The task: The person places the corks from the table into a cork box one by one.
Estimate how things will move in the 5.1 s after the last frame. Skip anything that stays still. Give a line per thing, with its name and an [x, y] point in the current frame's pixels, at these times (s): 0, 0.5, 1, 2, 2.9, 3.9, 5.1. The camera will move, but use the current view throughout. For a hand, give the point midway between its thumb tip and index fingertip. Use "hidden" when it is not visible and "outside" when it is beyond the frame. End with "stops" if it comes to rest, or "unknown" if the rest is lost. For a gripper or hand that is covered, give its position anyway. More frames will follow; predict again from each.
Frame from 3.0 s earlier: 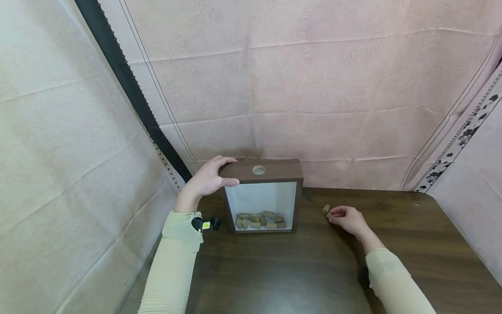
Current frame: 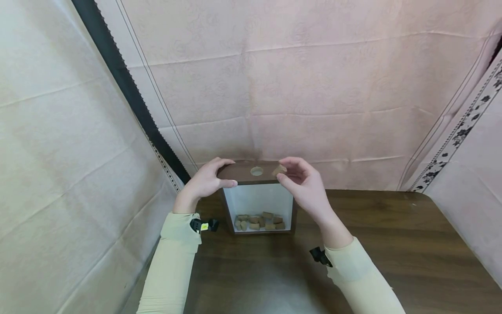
tan wine cork: [279, 171] [265, 165] [260, 164] [260, 164] hidden hidden hidden
right hand: [278, 170] [262, 164] [256, 164] [257, 165] [257, 166] [260, 171] [324, 203]

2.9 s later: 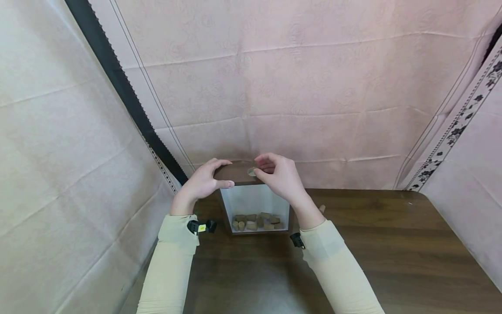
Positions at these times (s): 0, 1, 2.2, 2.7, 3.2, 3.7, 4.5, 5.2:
right hand: [253, 166] [256, 171] [321, 203] [318, 208] [318, 210] [319, 213] [322, 206] [325, 202]

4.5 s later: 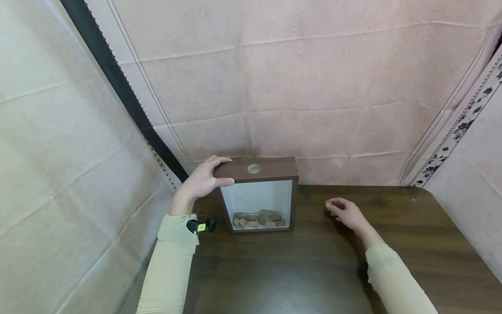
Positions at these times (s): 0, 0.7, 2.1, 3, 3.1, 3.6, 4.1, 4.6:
tan wine cork: [329, 207] [330, 205] [299, 163] [255, 160] [253, 161] [254, 162] [254, 162] hidden
right hand: [324, 204] [327, 199] [302, 159] [251, 158] stops

